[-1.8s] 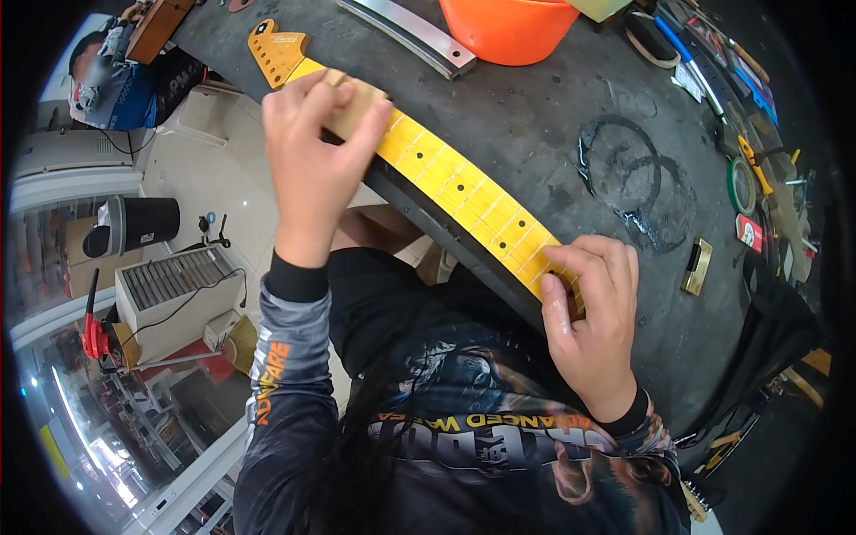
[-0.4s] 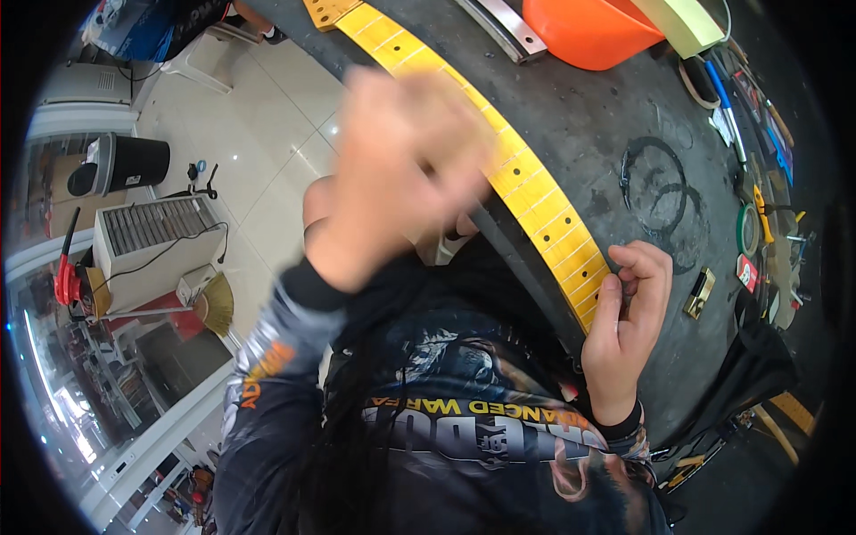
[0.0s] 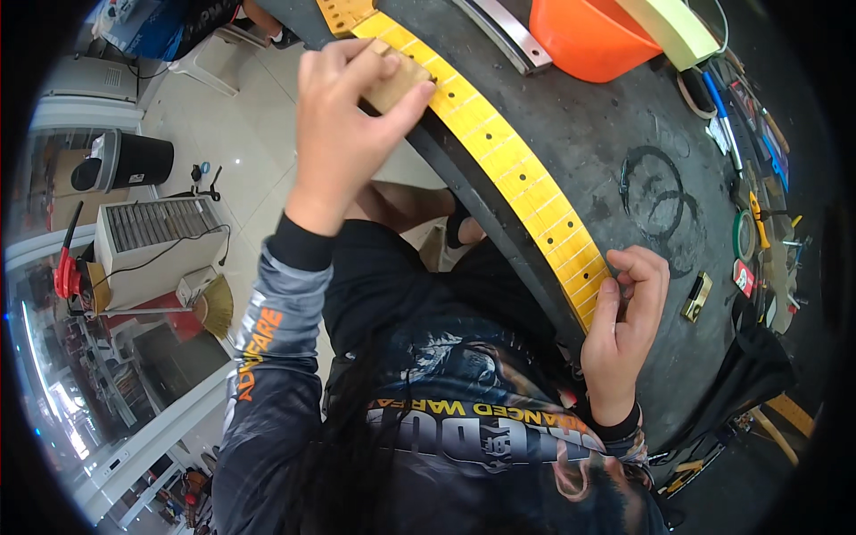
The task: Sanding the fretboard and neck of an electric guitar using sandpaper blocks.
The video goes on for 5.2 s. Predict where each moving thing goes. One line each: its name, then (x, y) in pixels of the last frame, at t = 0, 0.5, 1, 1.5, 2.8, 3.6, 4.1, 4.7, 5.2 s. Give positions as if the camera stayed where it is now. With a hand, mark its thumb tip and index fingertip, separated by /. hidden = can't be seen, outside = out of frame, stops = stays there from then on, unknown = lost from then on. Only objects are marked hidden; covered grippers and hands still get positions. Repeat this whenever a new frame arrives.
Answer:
yellow maple guitar neck: (492, 139) (474, 133) (483, 155) stops
wooden sanding block with sandpaper: (395, 80) outside outside hidden outside stops
pale yellow sponge: (671, 27) (671, 27) outside (752, 73) (529, 170) (530, 171) (561, 285) (509, 196) (561, 220)
left hand: (436, 112)/(416, 84) outside unknown
right hand: (612, 285)/(613, 261) (606, 285)/(617, 253) (641, 3)/outside (793, 114)/(738, 58) (580, 338)/(670, 312) (590, 347)/(675, 325) (591, 350)/(670, 328) (591, 352)/(661, 329) (602, 365)/(664, 344)

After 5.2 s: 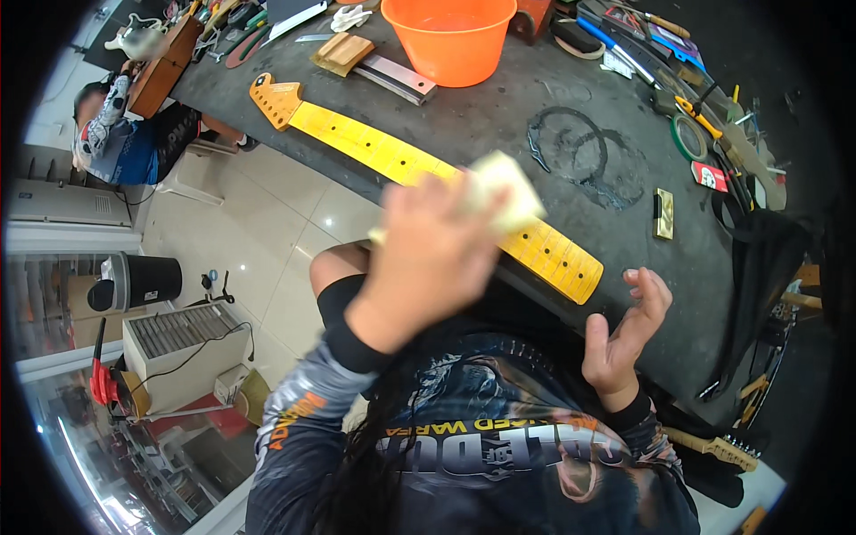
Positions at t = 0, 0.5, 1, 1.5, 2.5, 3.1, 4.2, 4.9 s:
yellow maple guitar neck: (421, 171) (421, 171) (421, 171) (421, 171) (435, 187) (445, 146) (392, 190) (392, 188)
pale yellow sponge: (481, 201) (428, 171) (512, 220) (340, 128) outside stops
left hand: (485, 235)/(501, 189) (451, 217)/(462, 171) (517, 261)/(538, 215) (349, 162)/(359, 115) (354, 24)/outside (314, 145)/(355, 116) (261, 242)/(272, 195) (246, 229)/(301, 189)
right hand: (592, 316)/(639, 266) (634, 328)/(664, 282) (640, 325)/(664, 279) (637, 322)/(660, 280) (566, 306)/(606, 245) (612, 276)/(657, 216) (640, 203)/(636, 153) (664, 209)/(641, 172)

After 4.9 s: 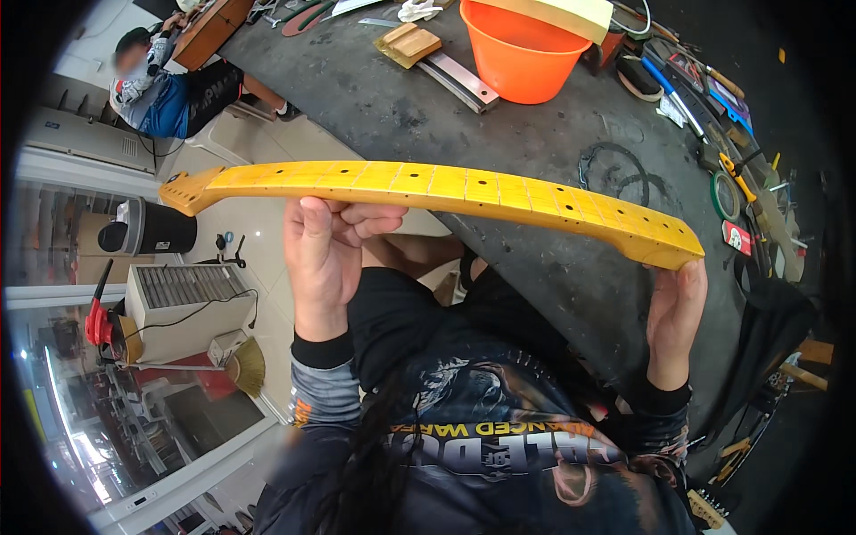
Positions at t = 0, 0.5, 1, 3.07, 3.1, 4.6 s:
yellow maple guitar neck: (435, 189) (428, 192) (426, 193) (462, 204) (463, 204) (427, 205)
left hand: (288, 205)/(350, 174) (317, 218)/(362, 188) (317, 216)/(360, 183) (303, 199)/(341, 174) (303, 199)/(341, 174) (297, 193)/(317, 170)
right hand: (692, 263)/(676, 222) (707, 255)/(672, 225) (708, 258)/(673, 227) (679, 288)/(665, 241) (678, 289)/(666, 242) (614, 311)/(655, 230)

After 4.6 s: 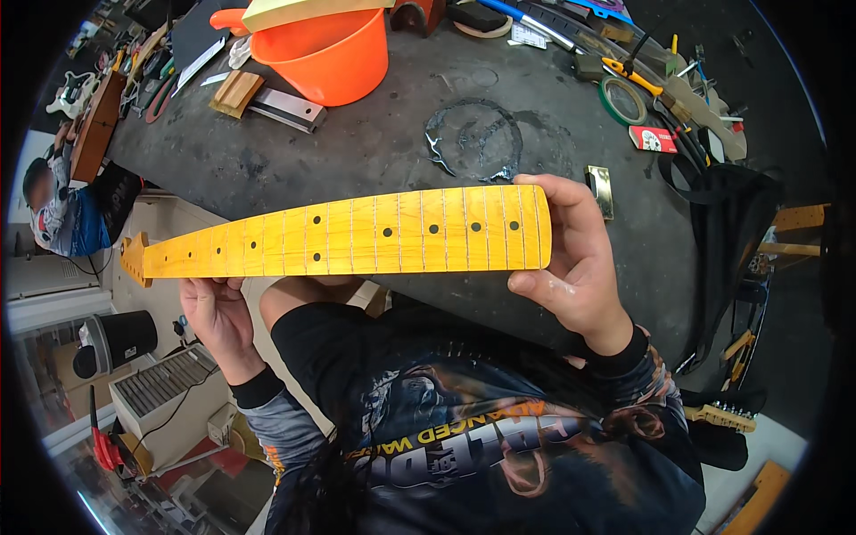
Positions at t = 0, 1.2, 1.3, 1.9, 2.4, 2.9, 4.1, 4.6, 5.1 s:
yellow maple guitar neck: (301, 241) (301, 242) (300, 242) (296, 246) (290, 248) (280, 252) (261, 265) stops
left hand: (188, 279)/(197, 251) (189, 283)/(195, 258) (188, 286)/(192, 260) (178, 297)/(179, 266) (171, 314)/(165, 280) (172, 331)/(162, 286) (213, 346)/(177, 299) stops
right hand: (501, 287)/(523, 178) (505, 282)/(522, 173) (507, 282)/(522, 171) (513, 275)/(524, 168) (535, 248)/(533, 158) (545, 239)/(541, 153) (575, 188)/(558, 143) stops

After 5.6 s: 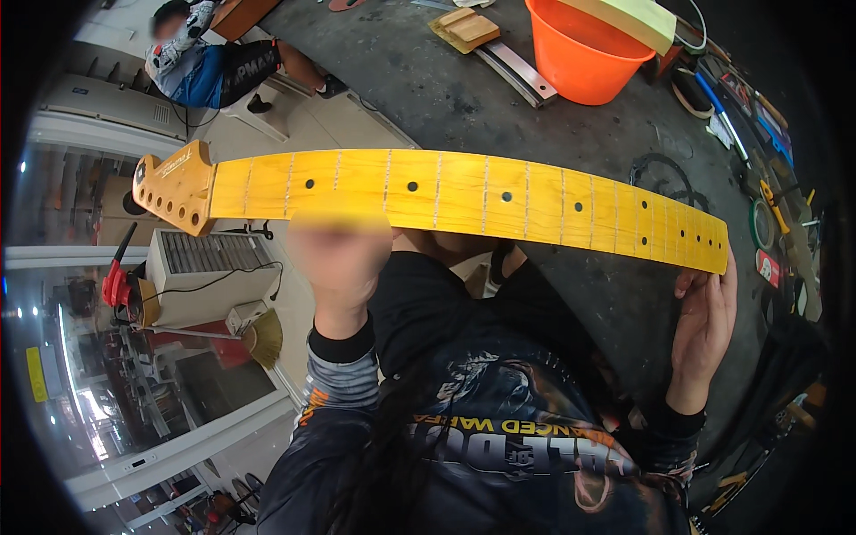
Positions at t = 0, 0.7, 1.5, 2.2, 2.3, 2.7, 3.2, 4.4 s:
yellow maple guitar neck: (465, 193) (478, 193) (484, 187) (475, 163) (494, 168) (514, 157) (494, 155) (573, 211)
left hand: (387, 240)/(366, 177) (437, 237)/(423, 181) (430, 223)/(437, 181) (390, 143)/(413, 124) (410, 133)/(430, 122) (439, 121)/(451, 129) (357, 491)/(406, 527) (418, 253)/(430, 256)
right hand: (717, 275)/(716, 232) (722, 269)/(723, 230) (729, 274)/(729, 230) (638, 320)/(666, 263) (634, 326)/(660, 277) (631, 329)/(661, 293) (621, 339)/(633, 321) (408, 270)/(424, 283)

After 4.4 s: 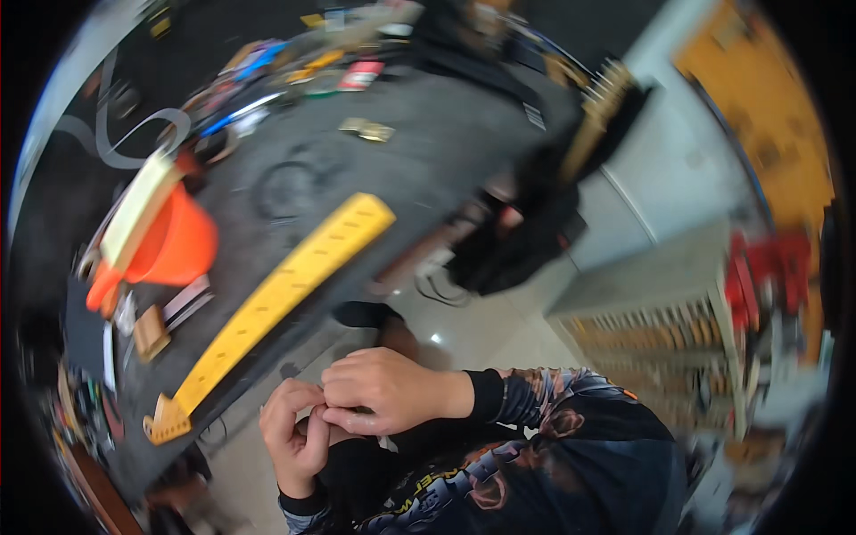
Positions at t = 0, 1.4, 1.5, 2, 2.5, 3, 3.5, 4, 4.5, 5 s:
notched gray sandpaper sheet: hidden (709, 389) (709, 389) (709, 389) (709, 389) (700, 385) (713, 418) (687, 455) (673, 465) (623, 436)
shallow cabinet drawer: hidden (703, 403) (703, 398) (707, 401) (700, 410) (705, 417) (709, 423) stops
left hand: (325, 412)/(325, 403) (573, 451)/(576, 446) (583, 442)/(585, 437) (674, 392)/(687, 383) (667, 410)/(674, 410) (667, 418)/(681, 413) (686, 414)/(691, 400) (684, 410)/(675, 378) (665, 429)/(676, 393) (608, 417)/(617, 396)
right hand: (336, 422)/(349, 409) (690, 412)/(708, 396) (691, 410)/(710, 390) (689, 411)/(698, 403) (680, 413)/(689, 398) (697, 383)/(702, 386) (694, 433)/(703, 425) (661, 471)/(667, 470) (657, 473)/(664, 478) (664, 450)/(672, 447)

